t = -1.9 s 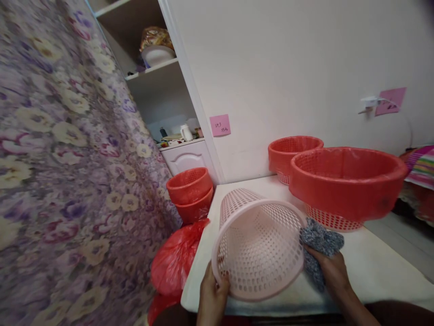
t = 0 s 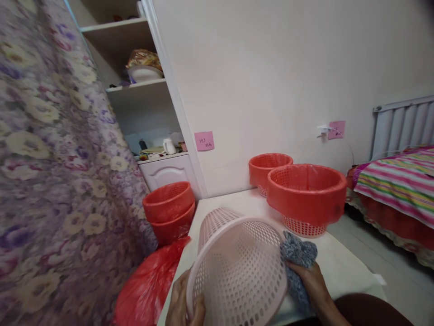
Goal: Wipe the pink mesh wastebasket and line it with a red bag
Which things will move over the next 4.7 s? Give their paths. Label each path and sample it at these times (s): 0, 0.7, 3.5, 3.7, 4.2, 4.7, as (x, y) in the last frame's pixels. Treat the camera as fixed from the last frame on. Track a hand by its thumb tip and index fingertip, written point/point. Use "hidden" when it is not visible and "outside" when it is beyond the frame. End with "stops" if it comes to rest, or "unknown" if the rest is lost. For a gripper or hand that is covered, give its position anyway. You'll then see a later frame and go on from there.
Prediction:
pink mesh wastebasket: hidden (232, 265) hidden (248, 264) (251, 268) (239, 269)
gray cleaning cloth: (298, 255) (261, 251) (245, 261) (278, 231) (313, 284) (252, 246)
right hand: (287, 259)/(287, 251) (262, 260)/(255, 240) (252, 262)/(241, 245) (278, 237)/(275, 222) (301, 273)/(298, 270) (259, 248)/(249, 235)

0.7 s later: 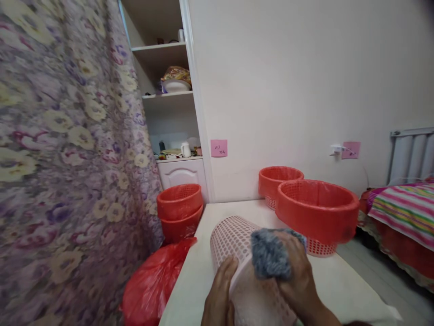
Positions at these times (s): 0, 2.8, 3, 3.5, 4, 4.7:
pink mesh wastebasket: (243, 264) hidden (256, 269) (260, 271) (249, 269) (255, 275)
gray cleaning cloth: (273, 253) (258, 258) (289, 238) (321, 300) (264, 247) (309, 248)
right hand: (274, 261)/(268, 241) (265, 260)/(255, 243) (289, 244)/(287, 229) (309, 286)/(306, 285) (271, 250)/(262, 237) (296, 249)/(300, 239)

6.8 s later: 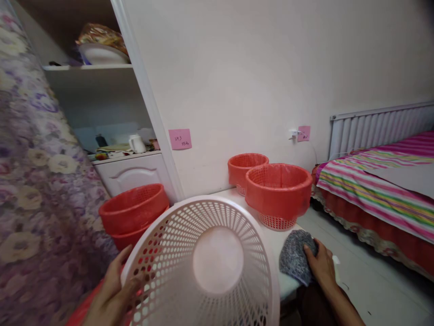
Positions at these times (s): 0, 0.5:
pink mesh wastebasket: (200, 267) (204, 257)
right hand: (306, 244)/(313, 239) (317, 251)/(320, 242)

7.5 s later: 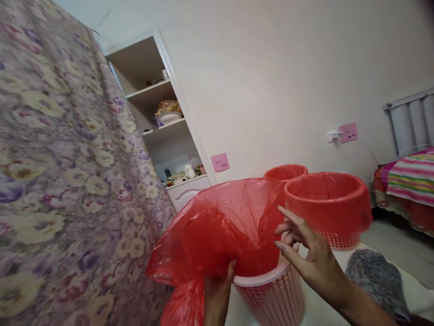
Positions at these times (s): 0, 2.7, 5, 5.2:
red plastic bag: (220, 231) hidden (257, 269) (255, 268)

